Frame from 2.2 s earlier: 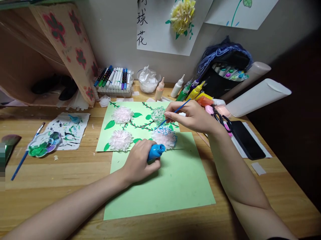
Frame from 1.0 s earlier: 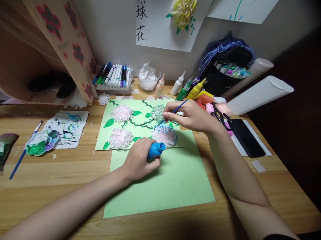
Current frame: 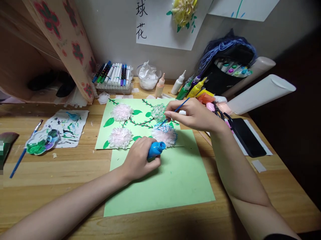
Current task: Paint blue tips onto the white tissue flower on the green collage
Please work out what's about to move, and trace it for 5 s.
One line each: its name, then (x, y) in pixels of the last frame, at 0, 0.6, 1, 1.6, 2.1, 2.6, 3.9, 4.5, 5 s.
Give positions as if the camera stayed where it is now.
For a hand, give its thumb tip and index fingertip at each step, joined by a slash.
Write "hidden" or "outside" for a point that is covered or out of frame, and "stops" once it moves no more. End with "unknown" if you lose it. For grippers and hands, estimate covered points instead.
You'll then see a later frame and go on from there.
thin blue paintbrush: (173, 113) (173, 113) (171, 113) (174, 111) (178, 109) hidden (197, 119) (194, 137) (189, 138)
blue paint bottle: (156, 149) (156, 149) (156, 150) (156, 149) (156, 149) (155, 149) (153, 145) stops

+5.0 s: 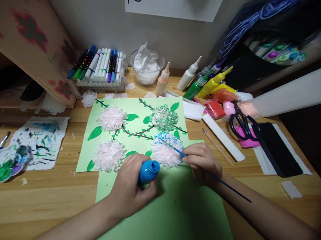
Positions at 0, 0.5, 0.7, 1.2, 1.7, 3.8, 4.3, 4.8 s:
thin blue paintbrush: (206, 171) (209, 174) (208, 172) (211, 166) (222, 162) (225, 156) (231, 162) (236, 168)
blue paint bottle: (149, 171) (149, 172) (149, 171) (147, 171) (119, 154) (132, 101) stops
left hand: (150, 174)/(153, 169) (150, 174)/(153, 168) (151, 174)/(153, 169) (150, 172)/(152, 167) (131, 156)/(129, 144) (172, 198)/(158, 225) (157, 177)/(150, 191) (158, 175)/(148, 189)
right hand: (192, 166)/(180, 162) (195, 169)/(183, 164) (195, 169)/(184, 165) (200, 164)/(188, 161) (207, 156)/(198, 155) (220, 156)/(207, 155) unknown

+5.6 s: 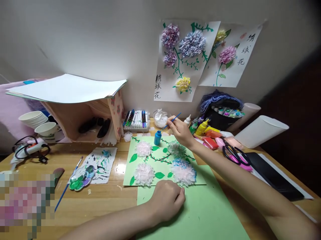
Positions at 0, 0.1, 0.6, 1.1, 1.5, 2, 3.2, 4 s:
thin blue paintbrush: (172, 121) (172, 121) (176, 122) (214, 152) (205, 149) (190, 152) outside (290, 206)
left hand: (181, 189)/(177, 201) (181, 190)/(177, 201) (181, 189)/(177, 201) (185, 184)/(183, 195) (211, 154)/(214, 150) (195, 149)/(191, 150) (312, 210)/outside (291, 227)/(305, 224)
right hand: (168, 121)/(167, 126) (168, 121)/(167, 125) (174, 122)/(171, 125) (218, 146)/(212, 152) (202, 157)/(199, 161) (272, 163)/(280, 163) (276, 175)/(278, 172) (279, 181)/(291, 178)

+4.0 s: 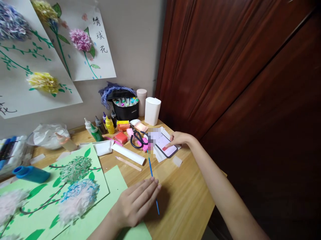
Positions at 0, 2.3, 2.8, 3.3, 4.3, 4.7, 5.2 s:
thin blue paintbrush: (152, 180) (120, 181) (99, 169) (102, 176) (93, 187) (95, 185) (91, 194)
right hand: (165, 149)/(172, 142) (119, 183)/(114, 185) (99, 169)/(95, 174) (101, 177)/(96, 182) (92, 188)/(85, 193) (94, 186)/(87, 191) (89, 197)/(81, 200)

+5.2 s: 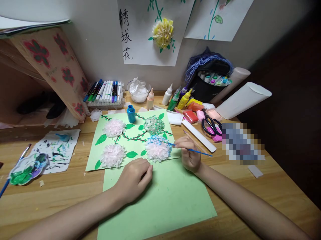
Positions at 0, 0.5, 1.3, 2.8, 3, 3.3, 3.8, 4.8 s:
thin blue paintbrush: (185, 148) (182, 152) (192, 149) hidden hidden (197, 165) (198, 152) (189, 137)
blue paint bottle: (131, 114) (131, 114) (131, 114) (146, 170) stops
left hand: (151, 166)/(144, 178) (151, 165)/(144, 178) (131, 133)/(130, 133) (147, 175)/(147, 164) (147, 175)/(148, 163) (148, 176)/(148, 162) stops

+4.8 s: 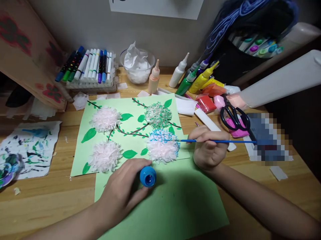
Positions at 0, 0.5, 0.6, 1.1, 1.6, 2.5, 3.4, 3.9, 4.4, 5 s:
thin blue paintbrush: (215, 141) (210, 148) (211, 149) (215, 127) (210, 128) (218, 127) (222, 137) (226, 141) (237, 148) (225, 143)
right hand: (209, 142)/(198, 141) (205, 151)/(194, 148) (206, 152)/(192, 148) (219, 124)/(208, 131) (213, 123)/(202, 129) (216, 124)/(204, 131) (217, 136)/(203, 139) (220, 139)/(205, 140) (218, 146)/(200, 144) (216, 141)/(205, 143)

